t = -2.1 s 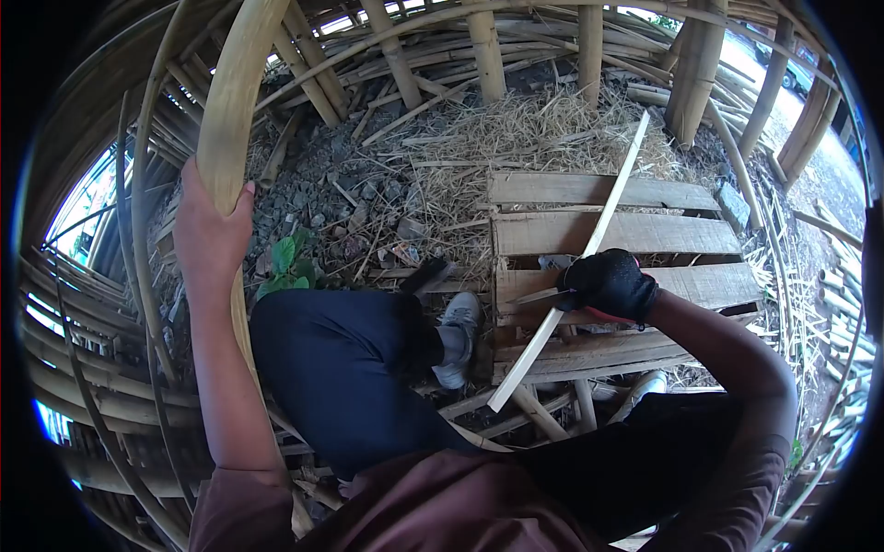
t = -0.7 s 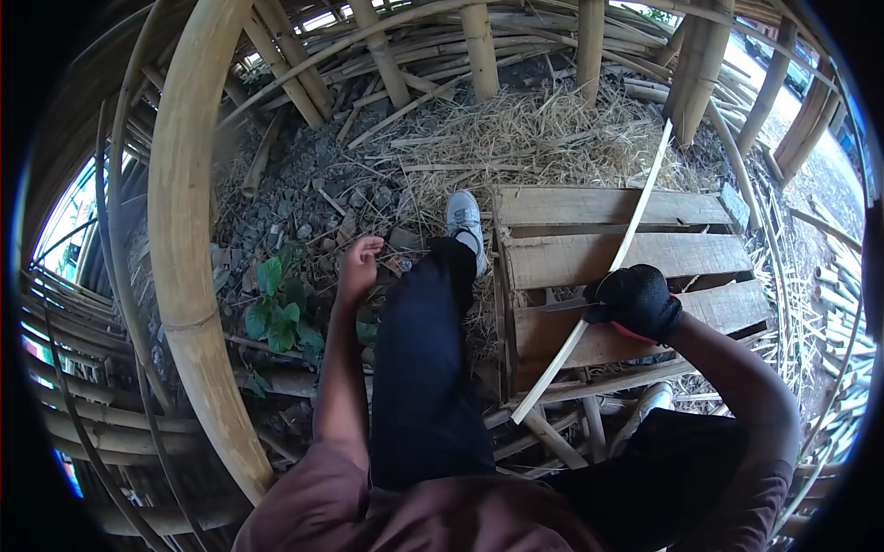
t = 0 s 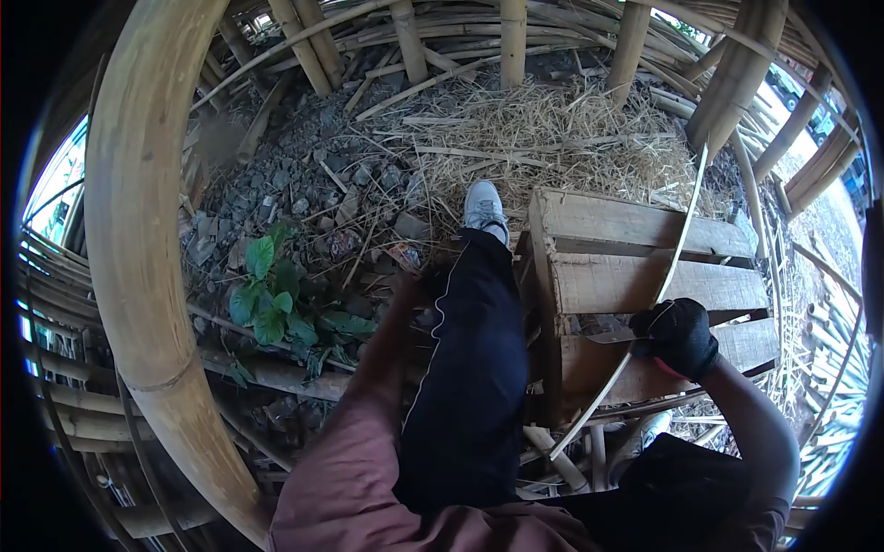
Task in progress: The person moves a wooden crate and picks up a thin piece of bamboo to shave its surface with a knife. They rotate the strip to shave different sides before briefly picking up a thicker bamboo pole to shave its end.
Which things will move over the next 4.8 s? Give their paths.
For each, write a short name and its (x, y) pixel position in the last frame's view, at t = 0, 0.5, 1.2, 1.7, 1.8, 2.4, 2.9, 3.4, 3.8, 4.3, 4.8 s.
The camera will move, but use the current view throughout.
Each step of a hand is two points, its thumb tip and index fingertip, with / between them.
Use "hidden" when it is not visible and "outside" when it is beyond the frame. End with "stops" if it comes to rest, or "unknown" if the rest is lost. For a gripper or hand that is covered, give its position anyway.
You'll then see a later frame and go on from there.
thin bamboo strip: (659, 301) (655, 302) (653, 295) (653, 295) (654, 296) (653, 297) (662, 295) (606, 188) (422, 78) (511, 127) (639, 331)
knife: (624, 334) (627, 332) (619, 324) (620, 323) (621, 324) (621, 325) (618, 324) (593, 207) (392, 65) (502, 113) (632, 319)
black phone: (435, 282) (432, 286) (371, 279) (389, 267) (394, 269) (401, 276) (437, 434) hidden hidden hidden hidden
left hand: (433, 295)/(412, 270) (415, 291)/(410, 288) (377, 308)/(348, 292) (400, 295)/(367, 280) (407, 292)/(375, 277) (406, 302)/(381, 284) (490, 55)/outside (184, 222)/(155, 130) (187, 269)/(155, 175) (182, 257)/(156, 191) (688, 341)/(662, 400)
right hand: (634, 351)/(638, 329) (635, 349)/(639, 327) (630, 341)/(634, 321) (629, 341)/(632, 321) (629, 342)/(632, 320) (629, 339)/(636, 323) (627, 339)/(635, 322) (598, 215)/(621, 183) (421, 107)/(451, 59) (507, 166)/(543, 107) (696, 311)/(703, 287)

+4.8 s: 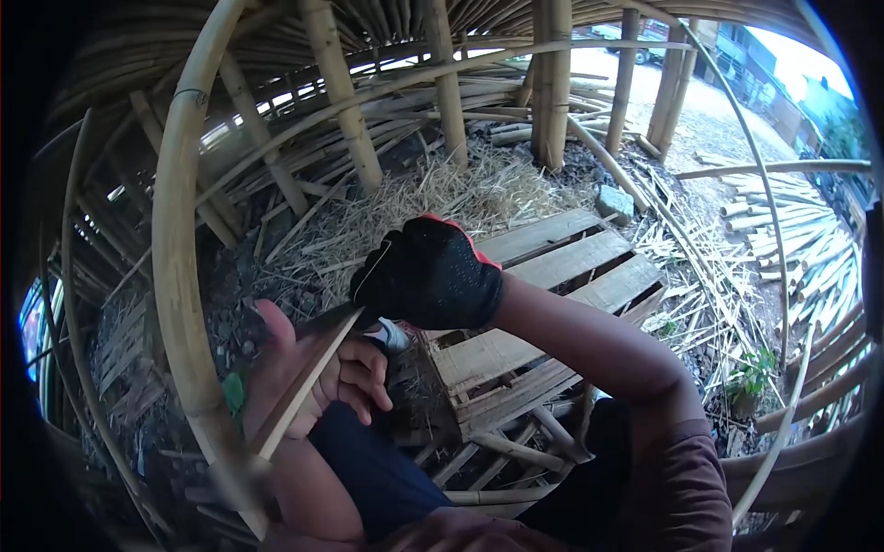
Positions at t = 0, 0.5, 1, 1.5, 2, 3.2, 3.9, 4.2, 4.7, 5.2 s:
thin bamboo strip: (352, 315) (485, 285) (509, 302) (497, 300) (492, 308) (494, 310) (492, 311) (491, 307) (490, 304) (499, 308)
knife: (345, 312) (485, 282) (550, 295) (475, 352) (500, 307) (493, 320) (513, 300) (509, 298) (509, 288) (503, 297)
left hand: (282, 302)/(363, 332) (454, 314)/(479, 301) (463, 382)/(489, 362) (465, 380)/(472, 394) (455, 389)/(461, 402) (461, 376)/(475, 391) (457, 377)/(469, 397) (454, 372)/(469, 391) (460, 370)/(472, 389) (468, 371)/(492, 384)
right hand: (391, 297)/(371, 289) (516, 284)/(510, 272) (555, 308)/(553, 297) (489, 369)/(479, 359) (507, 315)/(512, 310) (511, 335)/(506, 329) (529, 307)/(535, 304) (517, 305)/(529, 300) (515, 298)/(526, 304) (501, 311)/(500, 325)

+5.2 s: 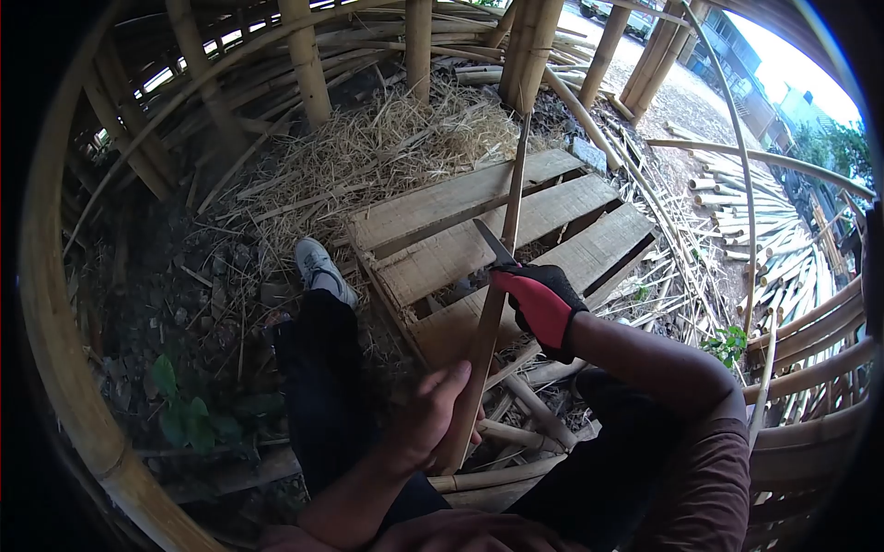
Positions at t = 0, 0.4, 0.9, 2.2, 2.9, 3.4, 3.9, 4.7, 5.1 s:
thin bamboo strip: (501, 269) (494, 249) (498, 251) (492, 257) (493, 256) (498, 252) stops
knife: (501, 254) (501, 230) (505, 244) (464, 267) (462, 263) (475, 254) (494, 243) (457, 294) (486, 251)
left hand: (462, 358)/(489, 370) (448, 360)/(473, 373) (434, 351)/(449, 365) (432, 362)/(442, 365) (434, 364)/(442, 362) (443, 360)/(452, 358) (447, 359)/(454, 360) (448, 352)/(460, 358) (449, 349)/(459, 355)
right hand: (500, 272)/(496, 291) (510, 242)/(513, 263) (525, 243)/(535, 280) (483, 266)/(504, 304) (475, 259)/(493, 294) (492, 255)/(502, 292) (502, 240)/(514, 276) (480, 286)/(497, 315) (500, 261)/(513, 294)

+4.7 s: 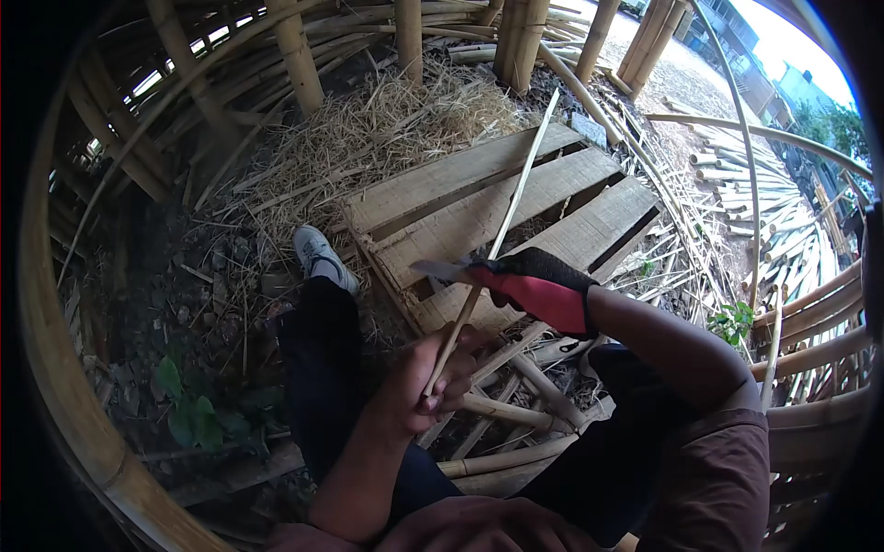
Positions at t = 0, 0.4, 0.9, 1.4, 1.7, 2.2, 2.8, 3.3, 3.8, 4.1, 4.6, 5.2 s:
thin bamboo strip: (503, 230) (502, 224) (502, 229) (500, 225) (501, 225) (503, 224) (506, 233) (504, 225) (504, 226) (505, 225) (513, 219) (498, 212)
knife: (459, 273) (487, 227) (466, 251) (449, 281) (446, 294) (462, 267) (470, 273) (489, 234) (465, 278) (462, 281) (464, 281) (447, 292)
left hand: (451, 334)/(464, 340) (452, 331)/(462, 337) (456, 334)/(467, 336) (451, 332)/(463, 335) (453, 333)/(464, 336) (455, 327)/(467, 334) (462, 328)/(476, 343) (454, 329)/(470, 340) (455, 327)/(470, 337) (453, 327)/(473, 332) (460, 309)/(483, 325) (445, 311)/(460, 319)
right hand: (481, 264)/(501, 293) (501, 238)/(517, 271) (478, 242)/(497, 281) (476, 283)/(486, 299) (478, 293)/(471, 292) (492, 275)/(481, 271) (496, 275)/(506, 292) (511, 251)/(516, 270) (491, 287)/(501, 296) (491, 287)/(501, 305) (483, 282)/(501, 304) (462, 288)/(496, 322)

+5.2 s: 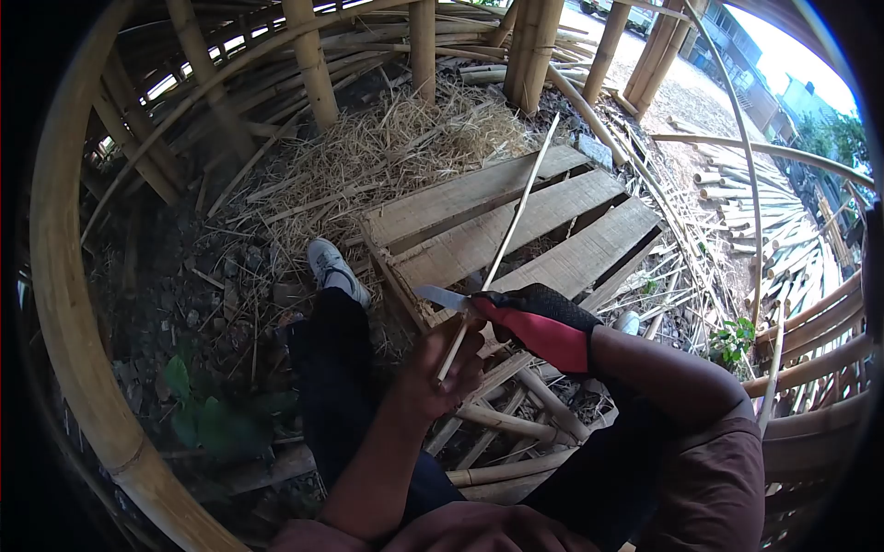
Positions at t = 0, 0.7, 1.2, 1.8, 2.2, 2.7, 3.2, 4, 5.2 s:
knife: (463, 302) (477, 286) (465, 320) (465, 325) (478, 287) (466, 324) (485, 283) (499, 245) (472, 271)
left hand: (460, 320)/(474, 328) (465, 310)/(491, 320) (456, 320)/(474, 330) (460, 314)/(474, 323) (449, 326)/(471, 333) (458, 340)/(475, 344) (469, 342)/(481, 356) (470, 328)/(486, 346) (465, 335)/(478, 342)
right hand: (477, 298)/(507, 332) (504, 305)/(501, 319) (495, 341)/(486, 343) (507, 337)/(478, 321) (498, 313)/(505, 295) (502, 334)/(500, 318) (515, 303)/(511, 288) (516, 248)/(533, 284) (490, 267)/(512, 302)

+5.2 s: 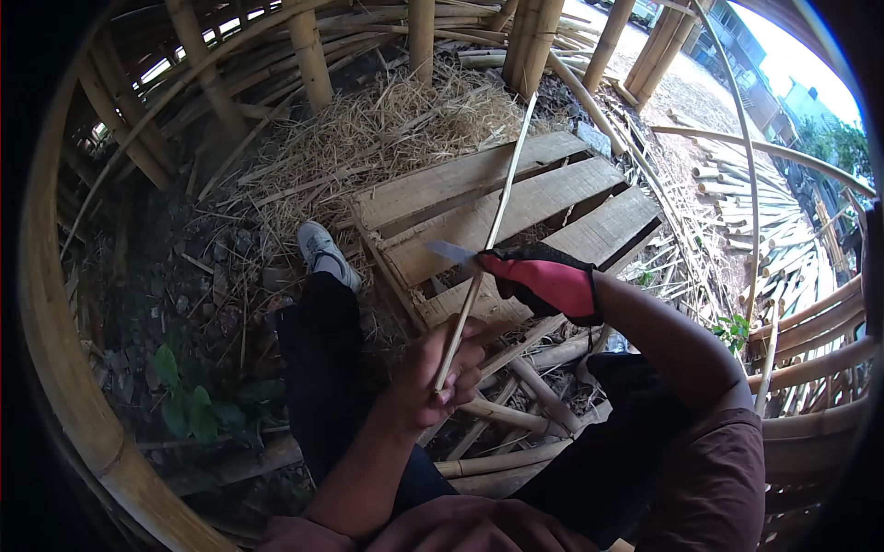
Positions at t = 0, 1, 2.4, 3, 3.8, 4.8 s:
knife: (467, 257) (470, 258) (472, 280) (465, 303) (470, 285) (472, 299)
left hand: (458, 324)/(472, 332) (455, 323)/(470, 335) (466, 297)/(483, 316) (456, 298)/(477, 315) (460, 300)/(478, 320) (456, 305)/(475, 326)
right hand: (486, 253)/(508, 291) (485, 258)/(512, 300) (489, 259)/(504, 310) (481, 276)/(502, 319) (495, 258)/(509, 298) (496, 273)/(509, 309)

